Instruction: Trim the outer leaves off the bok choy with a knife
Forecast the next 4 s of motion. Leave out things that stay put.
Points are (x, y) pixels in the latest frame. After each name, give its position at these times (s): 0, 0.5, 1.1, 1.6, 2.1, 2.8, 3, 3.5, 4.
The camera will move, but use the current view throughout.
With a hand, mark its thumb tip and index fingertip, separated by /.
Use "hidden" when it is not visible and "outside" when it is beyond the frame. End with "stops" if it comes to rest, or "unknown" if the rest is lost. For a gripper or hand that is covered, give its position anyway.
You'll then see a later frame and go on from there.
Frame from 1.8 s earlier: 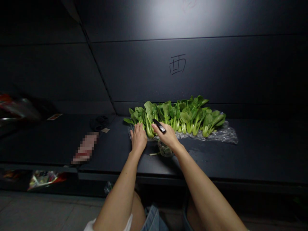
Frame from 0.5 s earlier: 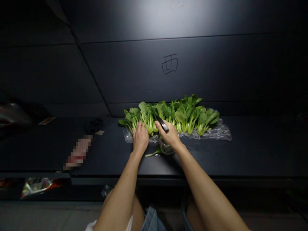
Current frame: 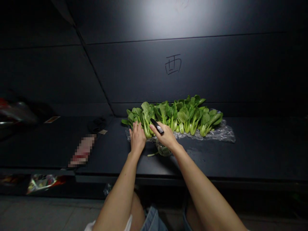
clear spray bottle with black nozzle: (163, 145) (157, 146) (160, 146) (167, 143) (172, 143) (180, 142) (182, 142) (184, 142) (186, 142)
left hand: (142, 129)/(142, 122) (135, 131)/(135, 124) (138, 129)/(137, 123) (147, 129)/(145, 121) (153, 128)/(150, 121) (156, 130)/(154, 121) (157, 130)/(155, 122) unknown
right hand: (150, 126)/(153, 131) (143, 129)/(146, 131) (147, 126)/(150, 132) (158, 122)/(159, 128) (163, 121)/(165, 127) (175, 118)/(174, 126) (177, 118)/(177, 125) (179, 118)/(178, 126) (182, 118)/(181, 124)

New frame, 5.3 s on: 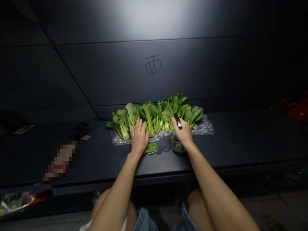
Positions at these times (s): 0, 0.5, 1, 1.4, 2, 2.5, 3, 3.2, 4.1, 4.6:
clear spray bottle with black nozzle: (178, 142) (182, 145) (183, 146) (181, 147) (179, 146) (171, 146) (171, 144) (172, 142) (178, 141) (183, 140)
right hand: (172, 118)/(173, 125) (174, 120)/(175, 129) (172, 123)/(174, 132) (170, 123)/(172, 134) (166, 124)/(169, 132) (156, 127)/(160, 135) (161, 122)/(163, 131) (164, 120)/(165, 127) (175, 115)/(174, 123) (181, 116)/(179, 122)

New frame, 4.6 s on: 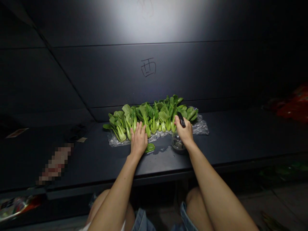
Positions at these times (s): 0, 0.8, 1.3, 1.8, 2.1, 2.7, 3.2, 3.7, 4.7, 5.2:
clear spray bottle with black nozzle: (179, 140) (183, 141) (185, 141) (187, 142) (188, 142) (191, 142) (188, 143) (181, 142) (173, 140) (168, 139)
left hand: (145, 134)/(146, 126) (150, 133)/(153, 125) (157, 134)/(160, 126) (159, 133)/(163, 126) (161, 133)/(165, 126) (163, 134)/(167, 127) (161, 135)/(166, 127) (156, 134)/(159, 126) (149, 133)/(152, 126) (147, 134)/(149, 126)
right hand: (176, 116)/(175, 123) (180, 117)/(179, 123) (182, 118)/(181, 124) (184, 117)/(182, 124) (187, 117)/(184, 124) (190, 117)/(188, 126) (184, 119)/(182, 129) (177, 117)/(176, 126) (168, 117)/(168, 124) (163, 117)/(163, 122)

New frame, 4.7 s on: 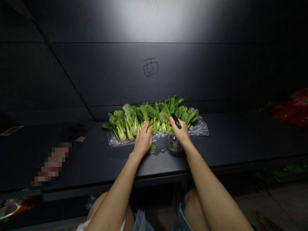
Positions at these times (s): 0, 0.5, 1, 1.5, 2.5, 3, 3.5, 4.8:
clear spray bottle with black nozzle: (174, 141) (169, 140) (165, 141) (161, 142) (150, 144) (146, 145) (147, 147) (158, 146)
left hand: (150, 133)/(152, 126) (147, 134)/(149, 126) (144, 135)/(146, 126) (141, 134)/(144, 126) (133, 136)/(135, 128) (129, 135)/(129, 126) (126, 135)/(126, 128) (125, 135)/(125, 127)
right hand: (170, 118)/(169, 124) (165, 118)/(164, 123) (159, 118)/(159, 124) (154, 120)/(155, 127) (140, 122)/(143, 131) (136, 124)/(140, 133) (134, 128)/(139, 136) (145, 126)/(149, 134)

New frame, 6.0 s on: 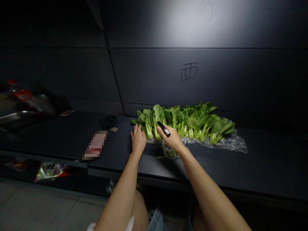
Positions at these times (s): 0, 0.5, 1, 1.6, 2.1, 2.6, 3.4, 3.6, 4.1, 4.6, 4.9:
clear spray bottle with black nozzle: (168, 148) (162, 146) (162, 146) (167, 147) (166, 148) (168, 147) (173, 146) (175, 146) (180, 147) (181, 148) (182, 148)
left hand: (142, 132)/(142, 125) (139, 132)/(139, 125) (139, 132)/(140, 125) (143, 131)/(144, 124) (140, 132)/(140, 125) (143, 131)/(144, 125) (148, 131)/(150, 124) (150, 131)/(150, 124) (154, 131)/(155, 125) (156, 132)/(157, 126) (158, 132)/(158, 126)
right hand: (157, 128)/(159, 133) (149, 125)/(152, 131) (149, 128)/(152, 133) (157, 127)/(158, 132) (152, 129)/(155, 132) (158, 126)/(160, 131) (166, 124)/(166, 130) (168, 124)/(169, 130) (174, 124)/(174, 130) (175, 125)/(175, 131) (177, 125)/(176, 133)

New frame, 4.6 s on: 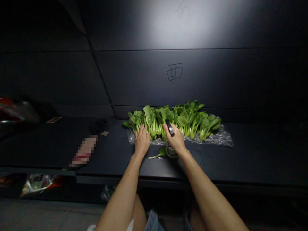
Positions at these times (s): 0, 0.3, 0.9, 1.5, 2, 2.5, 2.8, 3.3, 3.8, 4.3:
clear spray bottle with black nozzle: (171, 147) (172, 147) (177, 148) (183, 148) (186, 148) (190, 149) (190, 149) stops
left hand: (147, 133)/(148, 126) (149, 133)/(149, 127) (151, 133)/(149, 126) (154, 132)/(151, 124) stops
right hand: (164, 125)/(165, 131) (165, 125)/(166, 132) (170, 125)/(171, 132) (178, 124)/(178, 131) (183, 124)/(181, 130) (188, 123)/(185, 132) (188, 123)/(185, 130) (188, 123)/(186, 130) (188, 123)/(186, 130) (191, 122)/(189, 129)

